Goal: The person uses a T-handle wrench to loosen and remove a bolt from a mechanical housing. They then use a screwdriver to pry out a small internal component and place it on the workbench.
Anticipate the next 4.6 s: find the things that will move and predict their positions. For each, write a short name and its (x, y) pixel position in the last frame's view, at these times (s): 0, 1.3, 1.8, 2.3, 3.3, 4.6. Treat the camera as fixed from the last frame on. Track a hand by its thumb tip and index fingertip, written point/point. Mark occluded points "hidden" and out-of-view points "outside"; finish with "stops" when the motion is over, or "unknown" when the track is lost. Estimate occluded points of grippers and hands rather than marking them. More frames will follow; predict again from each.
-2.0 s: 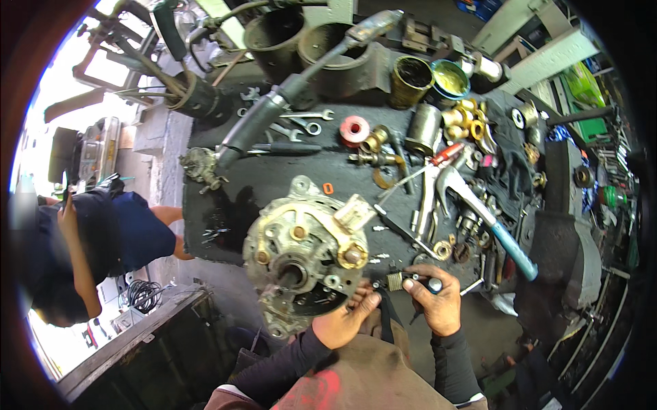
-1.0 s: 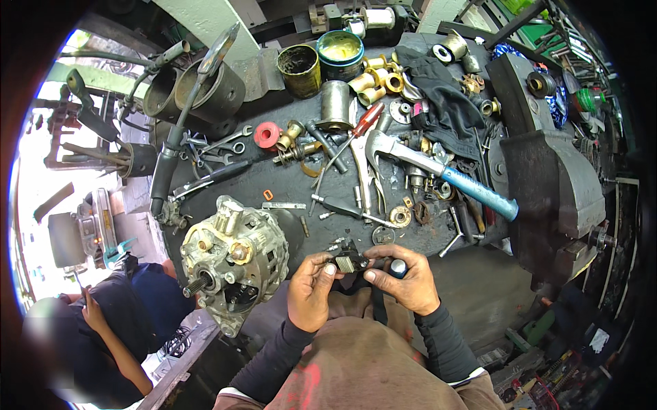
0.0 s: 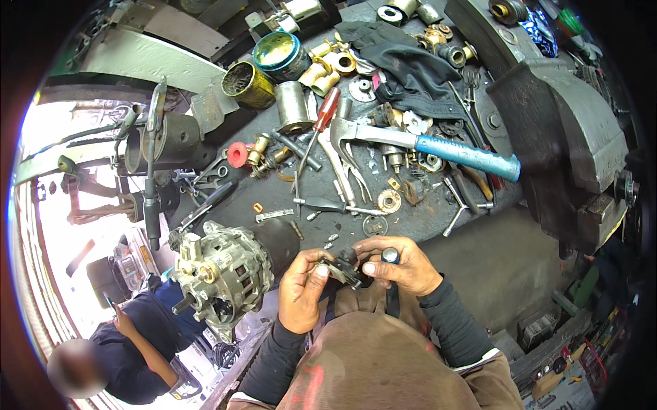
small black regulator with finned heat sink: (346, 269) (334, 264) (333, 274) (272, 293) (256, 274) (256, 274)
blue-handled screwdriver: (389, 260) (382, 267) (371, 249) (357, 253) hidden hidden
left hand: (326, 268)/(330, 257) (339, 235)/(359, 236) (334, 257)/(352, 256) (280, 282)/(286, 282) (223, 281)/(222, 277) (216, 286)/(212, 283)
right hand: (365, 268)/(352, 251) (367, 269)/(364, 252) (356, 258)/(357, 253) (347, 265)/(349, 257) (347, 276)/(348, 262) (355, 193)/(338, 170)

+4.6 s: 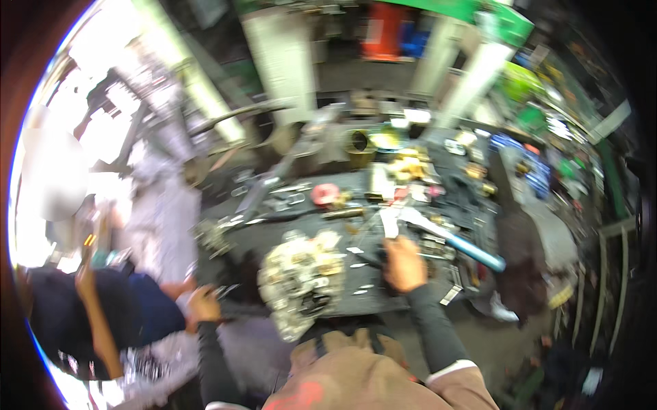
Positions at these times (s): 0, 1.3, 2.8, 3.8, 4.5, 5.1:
black cloth with white and pink patches: (460, 184) (518, 137) (183, 298) (210, 283) (200, 285) (199, 281)
bunch of small screws: (221, 291) (227, 289) hidden (217, 285) (208, 282) (206, 287)
left hand: (214, 291)/(211, 287) (215, 301)/(217, 295) (231, 283)/(228, 279) (223, 280)/(220, 278) (210, 279)/(209, 278) (202, 284)/(202, 284)
right hand: (394, 262)/(390, 242) (549, 163)/(548, 150) (237, 309)/(231, 292) (243, 292)/(237, 274) (227, 295)/(229, 290) (223, 300)/(226, 297)

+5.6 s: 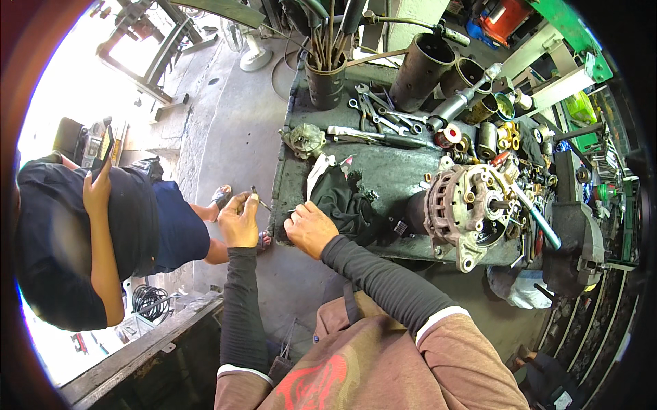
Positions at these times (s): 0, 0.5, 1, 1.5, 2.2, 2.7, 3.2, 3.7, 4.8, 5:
bunch of small screws: (260, 200) (324, 189) (384, 180) stops
small round metal pump housing: (305, 139) (305, 139) (305, 139) (305, 139) (305, 139) (305, 139) (310, 140) (291, 137) hidden hidden
left hand: (253, 196)/(252, 195) (371, 166)/(365, 167) (373, 180)/(376, 167) (335, 172)/(340, 159) (289, 220)/(290, 212) (394, 193)/(393, 189) (303, 149)/(318, 127) (287, 152)/(298, 119) (367, 201)/(377, 173) (380, 184)/(381, 177)
right hand: (293, 230)/(296, 228) (384, 182)/(389, 176) (387, 215)/(395, 194) (386, 212)/(391, 194) (386, 256)/(380, 232) (417, 269)/(420, 256) (391, 265)/(392, 252) (391, 267)/(392, 253) (481, 265)/(456, 255) (494, 270)/(468, 257)

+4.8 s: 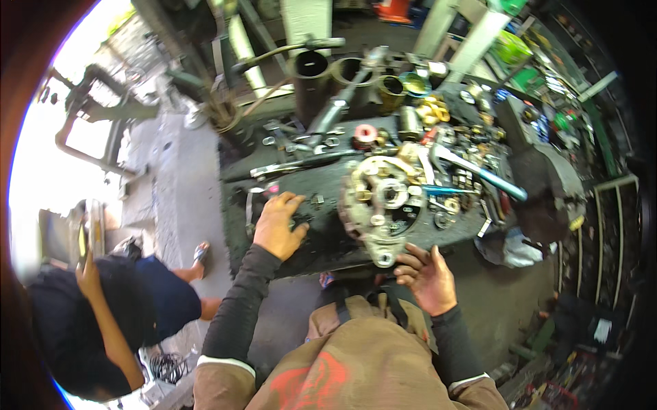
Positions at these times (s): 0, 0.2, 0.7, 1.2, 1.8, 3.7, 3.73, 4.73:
small round metal pump housing: hidden hidden hidden hidden (382, 264) (264, 231) (263, 232) (260, 222)
dirty dark grey rag: (460, 106) (460, 106) (460, 106) (444, 105) (500, 95) hidden hidden hidden
left hand: (302, 226)/(302, 199) (304, 208)/(308, 200) (374, 281)/(370, 268) (482, 222)/(475, 206) (526, 146)/(517, 113) (265, 244)/(255, 212) (264, 244)/(253, 213) (308, 296)/(271, 285)
right hand: (432, 249)/(404, 248) (450, 249)/(419, 244) (495, 197)/(491, 192) (455, 107)/(452, 104) (531, 106)/(514, 91) (373, 296)/(368, 282) (390, 294)/(386, 281) (460, 245)/(452, 217)

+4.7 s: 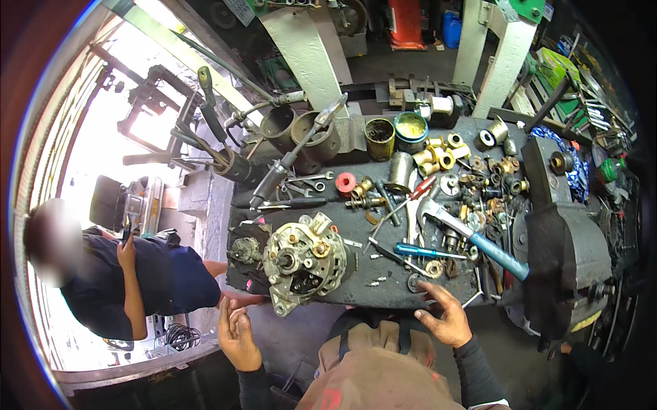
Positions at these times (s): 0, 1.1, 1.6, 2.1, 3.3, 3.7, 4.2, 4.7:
blue and white patterned cloth: (568, 164) (568, 164) (568, 164) (568, 164) (561, 165) (602, 160) hidden hidden
left hand: (242, 315)/(226, 299) (327, 314)/(251, 252) (312, 316)/(248, 243) (276, 325)/(219, 267) (564, 178)/(582, 165) (620, 128)/(618, 122) unknown
right hand: (418, 316)/(420, 284) (420, 275)/(419, 258) (422, 292)/(424, 277) (440, 307)/(443, 292) (507, 384)/(511, 381) (603, 328)/(600, 318) unknown

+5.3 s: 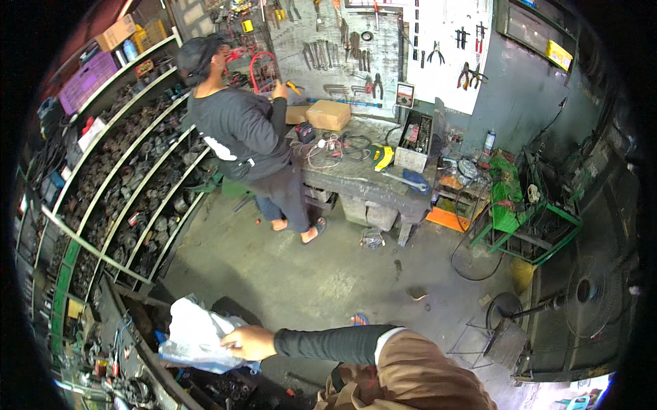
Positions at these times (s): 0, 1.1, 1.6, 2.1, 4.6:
left hand: (126, 375)/(121, 367) (314, 195)/(317, 200) (295, 238)/(306, 244) (312, 241)/(310, 250) (269, 365)/(273, 360)
right hand: (228, 355)/(219, 346) (430, 235)/(429, 240) (418, 128)/(418, 131) (434, 97)/(434, 96) (152, 304)/(154, 308)

